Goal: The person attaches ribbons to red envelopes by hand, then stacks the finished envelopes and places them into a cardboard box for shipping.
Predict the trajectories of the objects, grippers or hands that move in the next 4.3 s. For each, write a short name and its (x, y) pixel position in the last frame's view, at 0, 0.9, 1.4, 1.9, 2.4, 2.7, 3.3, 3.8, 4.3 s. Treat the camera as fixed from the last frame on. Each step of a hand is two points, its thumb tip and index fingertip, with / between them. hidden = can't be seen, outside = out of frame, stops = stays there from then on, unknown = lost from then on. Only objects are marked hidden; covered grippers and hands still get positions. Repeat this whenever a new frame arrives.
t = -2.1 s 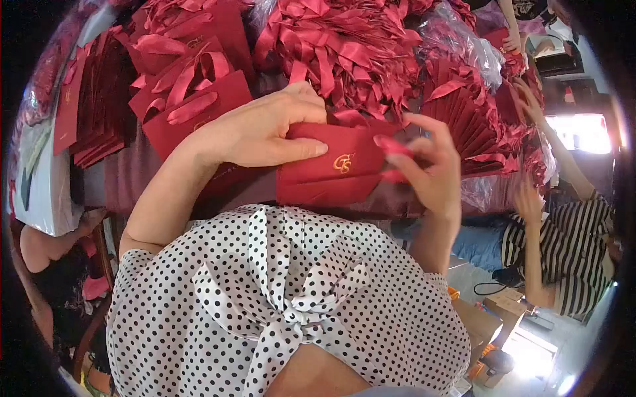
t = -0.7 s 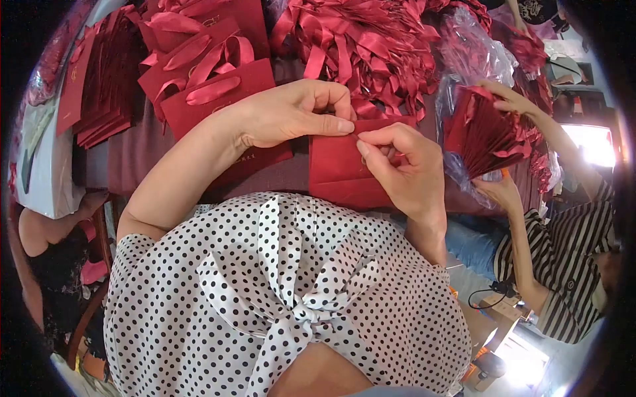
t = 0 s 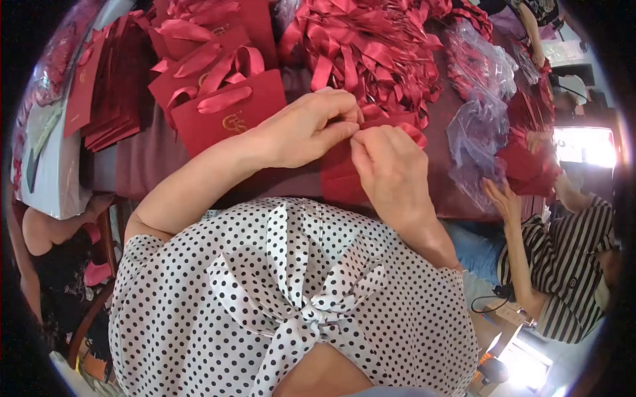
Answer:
red paper gift envelope with gold logo: (348, 171) (385, 170) (407, 195) (382, 116) (362, 152) (353, 158) (348, 157) (340, 160) (349, 168)
red satin ribbon: (409, 134) (369, 119) (426, 141) (365, 18) hidden hidden hidden hidden hidden
red satin ribbon: hidden hidden hidden hidden (457, 117) (446, 98) (398, 136) (372, 149) (408, 148)
left hand: (353, 130)/(341, 128) (328, 82)/(318, 76) (374, 156)/(376, 146) (325, 46)/(330, 47) (356, 123)/(352, 123) (358, 126)/(350, 122) (353, 122)/(344, 118) (353, 121)/(349, 118) (356, 132)/(359, 127)
right hand: (358, 145)/(366, 146) (395, 180)/(423, 166) (455, 134)/(438, 134) (422, 120)/(417, 116) (478, 136)/(481, 125) (464, 138)/(474, 124) (380, 127)/(381, 119) (355, 141)/(360, 135) (384, 135)/(382, 129)

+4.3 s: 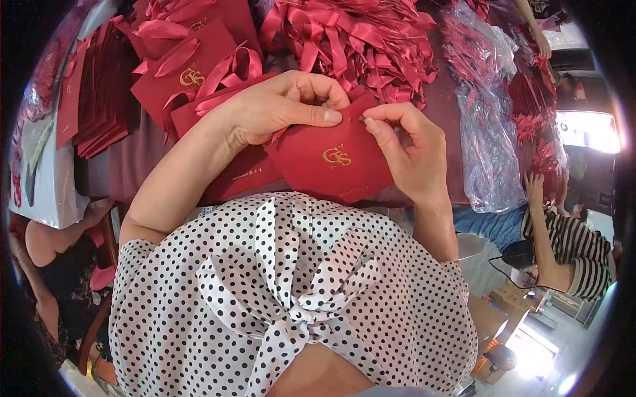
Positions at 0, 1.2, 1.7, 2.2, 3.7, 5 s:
red paper gift envelope with gold logo: (336, 159) (330, 159) (332, 164) (320, 151) (372, 161) (378, 162)
red satin ribbon: (399, 134) (381, 127) (309, 164) (380, 122) (413, 173) (518, 172)
left hand: (341, 120)/(345, 115) (341, 122)/(330, 119) (342, 134)/(348, 127) (304, 110)/(310, 104) (341, 146)/(341, 118) (338, 135)/(332, 114)
right hand: (373, 121)/(371, 115) (353, 123)/(361, 118) (358, 137)/(366, 121) (407, 142)/(416, 118) (399, 127)/(400, 129) (524, 188)/(520, 185)

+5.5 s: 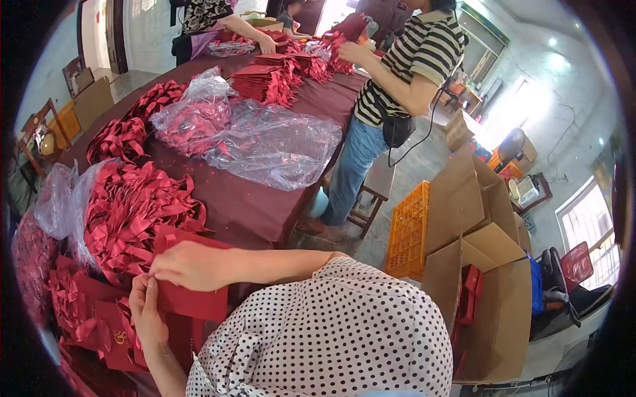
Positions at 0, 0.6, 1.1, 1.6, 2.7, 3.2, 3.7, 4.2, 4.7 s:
red paper gift envelope with gold logo: (191, 283) (182, 290) (177, 291) (180, 293) (195, 293) (187, 277) (158, 334) (170, 340) (144, 332)
red satin ribbon: (167, 239) (160, 244) (156, 248) (177, 271) (185, 280) (142, 278) (132, 318) (149, 326) (123, 318)
left hand: (152, 280)/(153, 282) (146, 275)/(152, 276) (146, 274)/(150, 277) (164, 284)/(160, 286) (175, 286)/(180, 287) (130, 289)/(115, 270) (149, 346)/(141, 338) (175, 359)/(156, 364) (139, 287)/(102, 268)
right hand: (160, 280)/(157, 276) (159, 274)/(166, 269) (159, 270)/(166, 266) (176, 283)/(171, 272) (212, 306)/(203, 291) (193, 279)/(188, 266) (134, 320)/(126, 303) (170, 326)/(167, 295) (142, 255)/(126, 247)

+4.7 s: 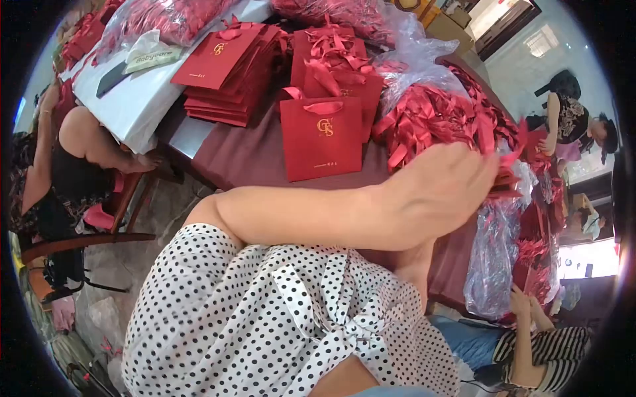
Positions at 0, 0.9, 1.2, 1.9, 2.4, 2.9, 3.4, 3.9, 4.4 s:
red paper gift envelope with gold logo: (338, 160) (342, 102) (340, 97) (342, 63) (340, 51) (347, 47) (365, 42) hidden hidden
red satin ribbon: (349, 134) (351, 78) (345, 70) (344, 37) (343, 25) (349, 23) (364, 13) hidden hidden
stack of red envelopes with ribbon handles: (326, 109) (340, 81) (338, 79) (342, 70) (338, 68) (345, 63) (362, 45) (378, 157) (376, 168)
left hand: (456, 200)/(480, 159) (322, 98)/(299, 66) (331, 84)/(306, 69) (338, 55)/(308, 44) (329, 43)/(299, 44) (337, 48)/(302, 42) (350, 45)/(308, 23) (338, 226)/(305, 103) (284, 83)/(322, 98)
right hand: (456, 186)/(444, 155) (370, 97)/(387, 91) (350, 90)/(375, 78) (351, 53)/(375, 42) (349, 38)/(344, 49) (354, 36)/(351, 41) (371, 26)/(376, 16) (393, 173)/(408, 144) (400, 181)/(415, 155)

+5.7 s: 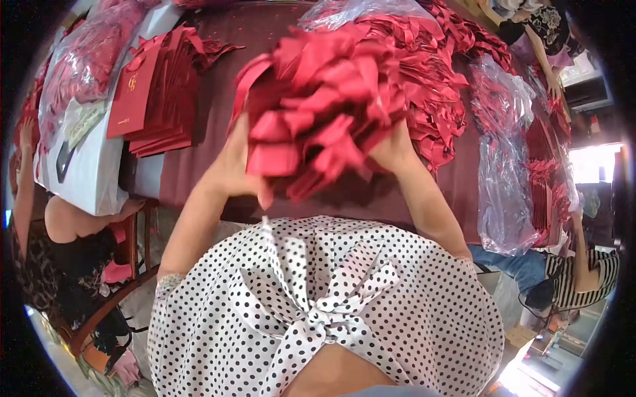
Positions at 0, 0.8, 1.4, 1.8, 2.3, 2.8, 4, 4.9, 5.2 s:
stack of red envelopes with ribbon handles: (320, 119) (323, 125) (322, 113) (317, 117) (275, 107) (233, 122) (263, 141) (270, 151) (261, 150)
left hand: (276, 209)/(269, 103) (239, 171)/(277, 85) (305, 168)/(284, 100) (281, 157)/(266, 104) (228, 113)/(239, 87) (214, 121)/(224, 82) (219, 161)/(234, 57) (234, 127)/(255, 104) (218, 123)/(240, 98)
right hand: (345, 138)/(353, 96) (363, 125)/(377, 99) (349, 132)/(372, 101) (326, 164)/(328, 130) (329, 211)/(369, 87) (348, 222)/(352, 100) (300, 179)/(304, 98) (319, 185)/(305, 115) (317, 189)/(293, 149)

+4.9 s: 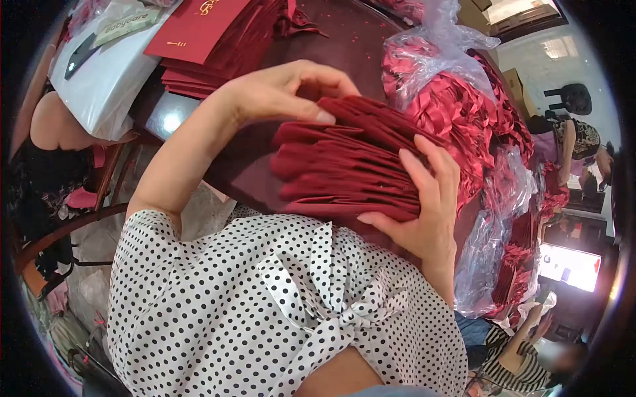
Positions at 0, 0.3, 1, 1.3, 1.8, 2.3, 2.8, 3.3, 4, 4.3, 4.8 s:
stack of red envelopes with ribbon handles: (353, 164) (346, 159) (341, 176) (341, 182) (342, 170) (379, 176) (365, 176) (360, 171) (373, 167) (359, 141) (356, 144)
left hand: (332, 124)/(360, 113) (314, 108)/(340, 95) (314, 131)/(344, 120) (278, 145)/(354, 129) (329, 193)/(315, 71) (325, 225)/(342, 107) (313, 221)/(339, 117) (329, 180)/(337, 123) (316, 181)/(335, 123) (328, 171)/(338, 131) (326, 164)/(335, 136)
right hand: (373, 211)/(404, 151) (377, 216)/(383, 176) (361, 216)/(376, 167) (360, 214)/(390, 141) (355, 197)/(382, 133) (479, 236)/(440, 139) (480, 226)/(448, 130) (449, 211)/(419, 142) (387, 205)/(447, 140) (362, 181)/(405, 130) (449, 162)/(448, 162)

